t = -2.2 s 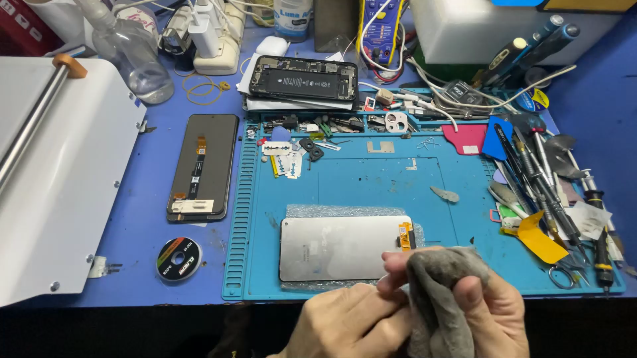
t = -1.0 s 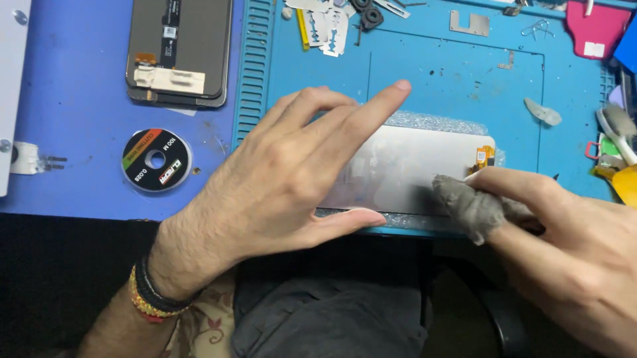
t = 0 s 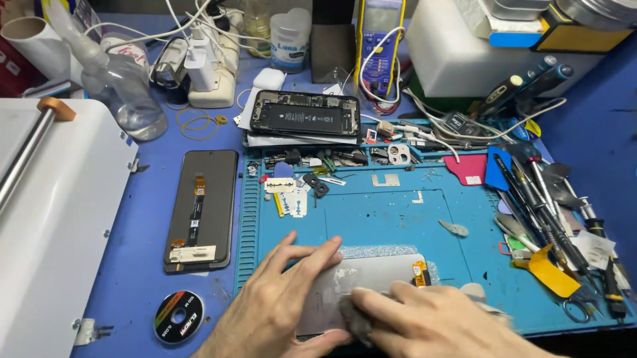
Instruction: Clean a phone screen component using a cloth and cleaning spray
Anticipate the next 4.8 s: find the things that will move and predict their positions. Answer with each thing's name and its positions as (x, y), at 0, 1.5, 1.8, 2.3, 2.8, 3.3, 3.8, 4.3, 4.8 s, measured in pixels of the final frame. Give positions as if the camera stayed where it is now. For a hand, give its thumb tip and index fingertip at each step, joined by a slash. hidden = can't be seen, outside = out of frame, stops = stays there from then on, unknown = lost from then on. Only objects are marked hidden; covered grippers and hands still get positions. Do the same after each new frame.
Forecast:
gray cleaning cloth: (356, 316) (358, 325) (364, 326) (354, 334) (352, 319) (363, 307) (370, 307) (369, 329) (368, 331)
left hand: (350, 333)/(334, 239) (347, 336)/(339, 245) (351, 335)/(340, 242) (343, 341)/(339, 246) (345, 337)/(340, 245) (351, 344)/(341, 247) stops
right hand: (367, 339)/(357, 319) (378, 335)/(370, 327) (394, 331)/(373, 326) (378, 343)/(367, 339) (378, 333)/(368, 324) (392, 329)/(377, 315) (403, 325)/(368, 296) (409, 347)/(362, 319) (398, 336)/(376, 327)

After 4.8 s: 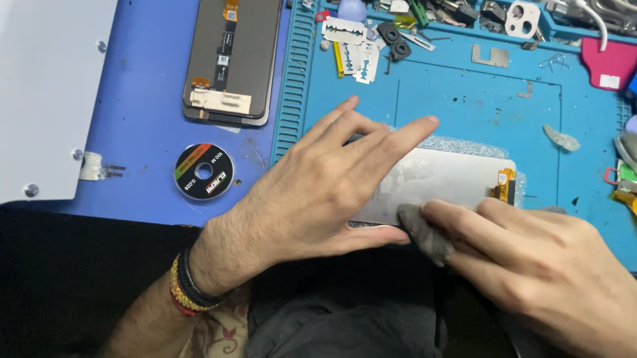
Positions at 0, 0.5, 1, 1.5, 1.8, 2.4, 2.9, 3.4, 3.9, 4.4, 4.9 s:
gray cleaning cloth: (426, 233) (427, 218) (420, 211) (412, 214) (383, 223) (374, 234) (370, 241) (386, 213) (395, 217) (388, 234) (372, 240)
left hand: (412, 243)/(429, 122) (417, 244)/(428, 123) (412, 250)/(430, 129) (414, 252)/(432, 125) (381, 234)/(449, 114) (384, 234)/(453, 119) (380, 234)/(450, 125) (391, 242)/(450, 126) (402, 242)/(450, 124) (391, 237)/(450, 124) (376, 235)/(451, 128)
right hand: (467, 245)/(435, 230) (459, 241)/(418, 204) (462, 232)/(433, 208) (445, 235)/(442, 231) (410, 236)/(388, 218) (404, 245)/(384, 230) (396, 246)/(398, 245) (413, 238)/(399, 220) (427, 242)/(423, 236) (417, 256)/(401, 240) (400, 258)/(381, 242)

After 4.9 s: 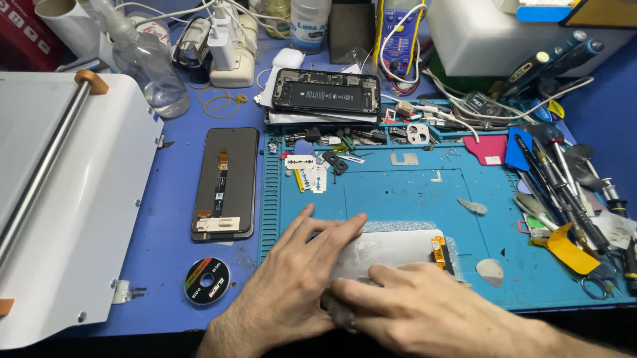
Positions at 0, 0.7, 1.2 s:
gray cleaning cloth: (339, 309) (349, 291) (360, 296)
left hand: (342, 305)/(362, 219) (356, 311)/(361, 218) (358, 308)/(360, 219)
right hand: (362, 320)/(346, 310) (376, 308)/(365, 296) (388, 319)/(358, 296)

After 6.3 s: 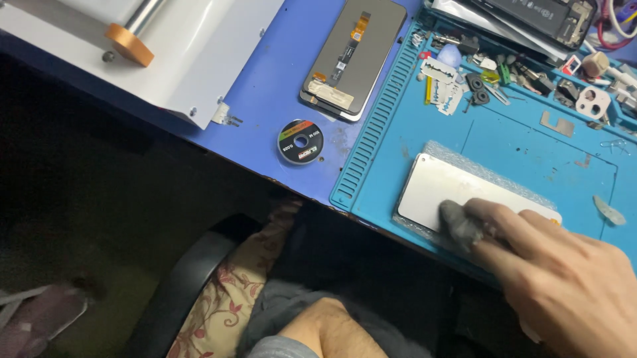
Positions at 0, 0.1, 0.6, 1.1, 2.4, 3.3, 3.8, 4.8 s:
gray cleaning cloth: (461, 225) (457, 207) (471, 224) (451, 231) (435, 212) (455, 200) (457, 202) (458, 206)
left hand: (323, 357)/outside (324, 353)/outside (467, 306)/(431, 307) (427, 243)/(460, 130) (422, 243)/(445, 126) stops
right hand: (525, 265)/(471, 228) (507, 252)/(467, 224) (505, 249)/(485, 236) (482, 258)/(457, 228) (467, 239)/(446, 213) (478, 227)/(455, 197) (477, 219)/(456, 195) (489, 222)/(448, 192)

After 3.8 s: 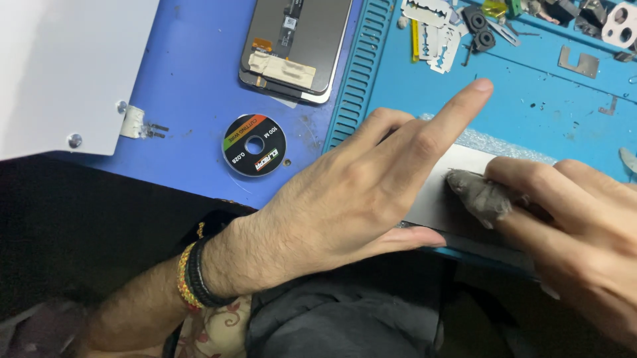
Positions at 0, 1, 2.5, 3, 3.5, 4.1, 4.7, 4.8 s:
gray cleaning cloth: (482, 196) (485, 203) (469, 195) (455, 191) (488, 222) (490, 213) (479, 201) (490, 205)
left hand: (441, 250)/(469, 113) (444, 254)/(475, 111) (461, 254)/(487, 87) (457, 255)/(490, 92) (447, 252)/(483, 103) (441, 254)/(471, 112) (445, 253)/(473, 108) (447, 252)/(475, 106)
right hand: (511, 218)/(479, 187) (528, 221)/(471, 188) (497, 231)/(476, 199) (485, 237)/(464, 206) (527, 255)/(482, 215) (533, 246)/(479, 198) (535, 236)/(485, 198) (548, 239)/(487, 197)

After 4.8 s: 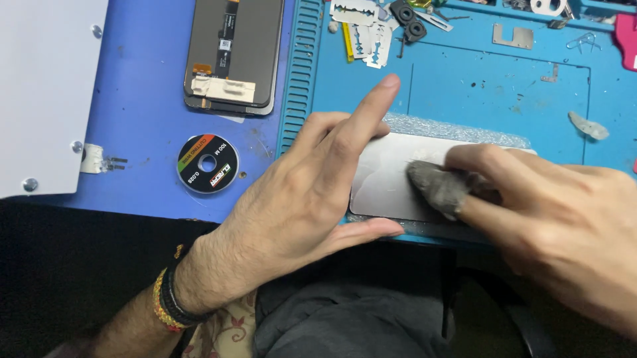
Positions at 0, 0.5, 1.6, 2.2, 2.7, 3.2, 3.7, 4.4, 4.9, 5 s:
gray cleaning cloth: (440, 187) (421, 182) (435, 180) (449, 189) (438, 191) (441, 201) (434, 208) (450, 178) (472, 181) (448, 170)
right hand: (498, 211)/(434, 179) (468, 214)/(425, 176) (490, 218)/(441, 184) (508, 220)/(434, 179) (487, 208)/(431, 178) (497, 225)/(430, 193) (482, 237)/(426, 195) (490, 204)/(439, 167) (539, 222)/(452, 171) (508, 208)/(441, 163)

